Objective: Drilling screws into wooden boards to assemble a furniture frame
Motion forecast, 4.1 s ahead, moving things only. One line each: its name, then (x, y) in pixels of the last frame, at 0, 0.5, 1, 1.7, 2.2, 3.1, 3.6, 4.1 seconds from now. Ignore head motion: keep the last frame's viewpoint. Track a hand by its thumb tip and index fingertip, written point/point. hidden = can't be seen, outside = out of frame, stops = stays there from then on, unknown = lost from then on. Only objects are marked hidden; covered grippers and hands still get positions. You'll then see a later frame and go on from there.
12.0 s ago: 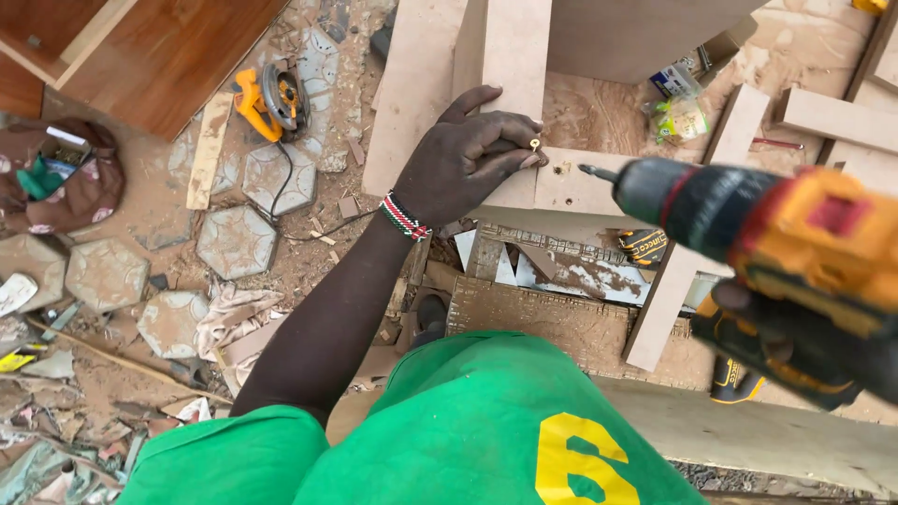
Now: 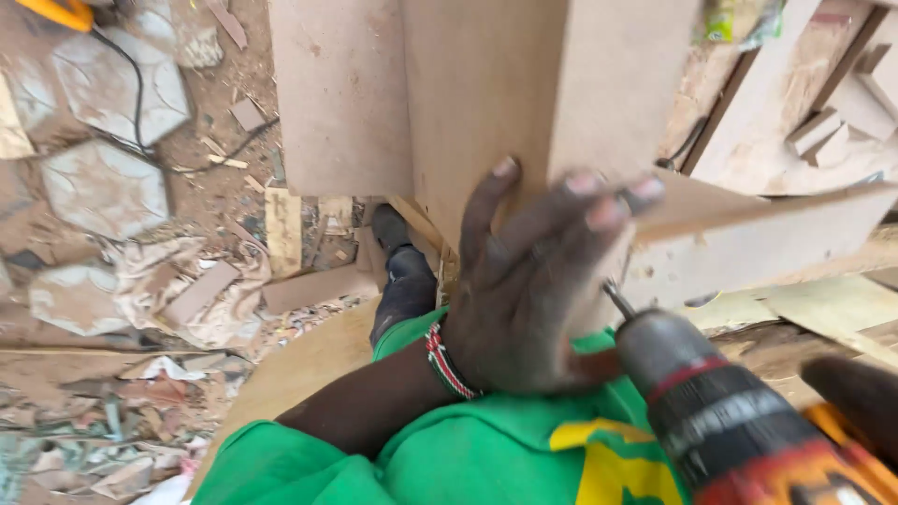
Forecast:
orange and black cordless drill: hidden hidden (725, 397) (737, 341) (812, 297) (810, 206) (811, 207) (817, 128)
MDF furniture frame: (603, 140) (616, 136) (616, 136) (607, 132) (571, 131) (560, 64) (578, 72) (587, 118)
left hand: (652, 349)/(610, 209) (673, 311)/(679, 197) (657, 271)/(692, 191) (597, 322)/(649, 297) (687, 274)/(736, 233) (748, 234)/(743, 174) (753, 241)/(752, 184) (783, 256)/(838, 193)

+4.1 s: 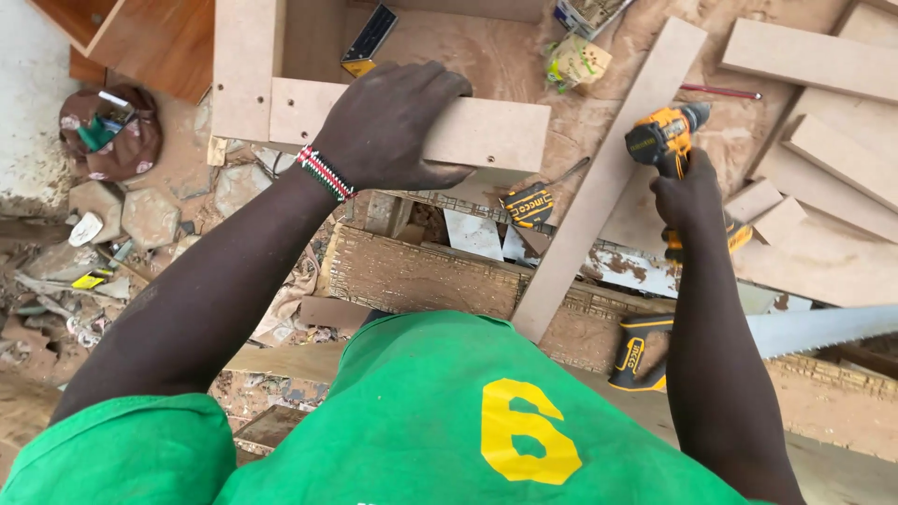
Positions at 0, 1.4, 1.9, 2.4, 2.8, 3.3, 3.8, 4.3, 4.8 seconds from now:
MDF furniture frame: (372, 77) (329, 66) (307, 100) (300, 107) (295, 126) (291, 149) (370, 147) (377, 159) (378, 168)
small MDF block: (780, 220) (794, 213) (808, 213) (582, 211) (522, 230) (517, 255) hidden hidden hidden
yellow and black try square: (362, 56) (362, 56) (399, 111) (401, 136) (397, 139) (396, 146) (420, 179) (419, 187) (419, 187)
left hand: (468, 171)/(461, 95) (452, 227)/(463, 208) (393, 285)/(387, 278) (356, 323)/(339, 300) (271, 167)/(171, 102) (256, 160)/(143, 106) (318, 181)/(241, 86) (317, 166)/(244, 81) (323, 157)/(246, 76)
right hand: (661, 183)/(672, 163) (761, 198)/(812, 203) (788, 218)/(822, 197) (565, 223)/(577, 198) (511, 238)/(533, 203) (484, 257)/(509, 203) (494, 354)/(510, 292) (612, 163)/(619, 149) (590, 143)/(594, 143)

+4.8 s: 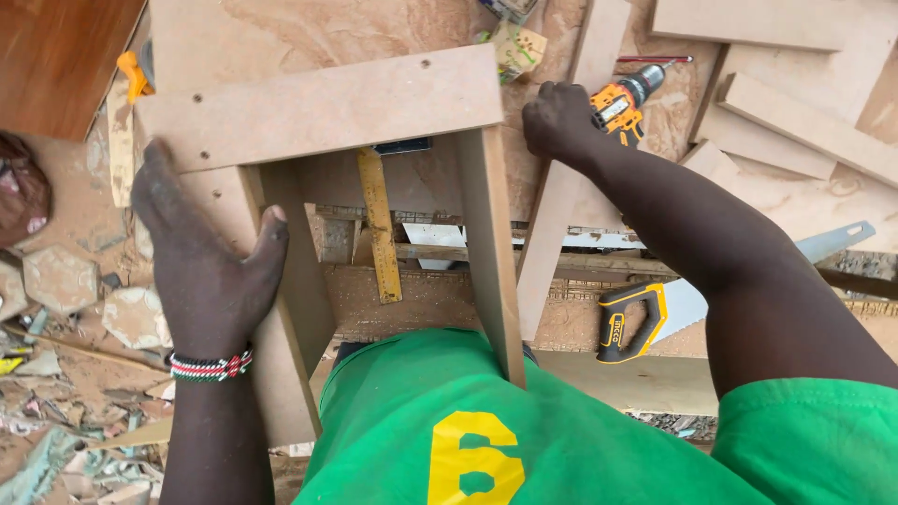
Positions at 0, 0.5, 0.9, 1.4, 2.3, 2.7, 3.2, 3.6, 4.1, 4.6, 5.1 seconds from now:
small MDF block: hidden (619, 65) (499, 251) (484, 204) (463, 156) (465, 148) (466, 149) (470, 150) hidden hidden hidden
brass screw: hidden (569, 26) (480, 181) (446, 213) (431, 166) (440, 147) (454, 119) (426, 96) (446, 88) stops
left hand: (272, 212)/(157, 143) (286, 187)/(182, 119) (505, 190)/(533, 150) (448, 186)/(480, 198) (425, 135)/(449, 136) (427, 121)/(457, 109) (446, 93)/(469, 58) (441, 90)/(448, 40) (468, 91)/(443, 38) (475, 107)/(449, 51) (470, 104)/(473, 76)
right hand: (543, 124)/(546, 123) (592, 18)/(599, 28) (519, 172)/(500, 162) (476, 219)/(531, 155) (469, 182)/(500, 112) (466, 164)/(512, 83) (490, 161)/(517, 108) (594, 122)/(601, 108) (459, 100)/(455, 89) (467, 101)/(445, 91) (465, 107)/(442, 88)

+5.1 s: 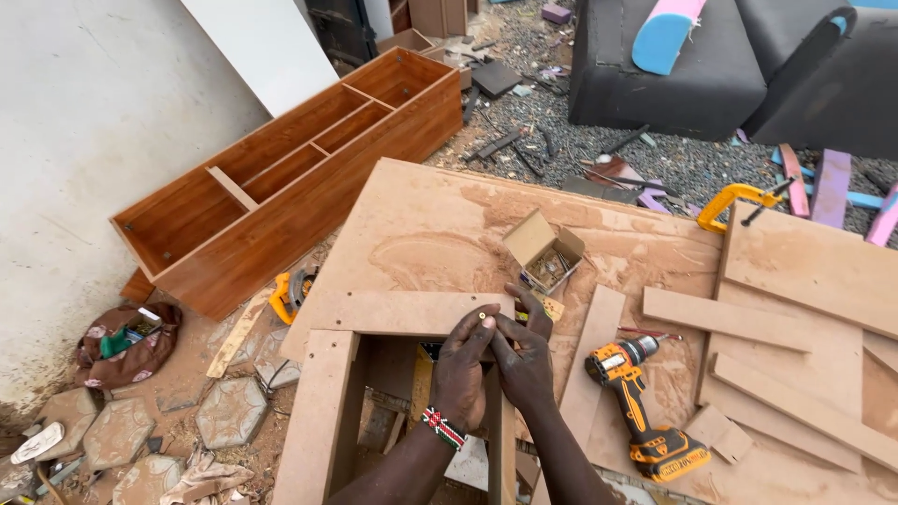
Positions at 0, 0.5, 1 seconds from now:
right hand: (491, 327)/(480, 315) (619, 412)/(661, 393) (620, 395)/(635, 367)

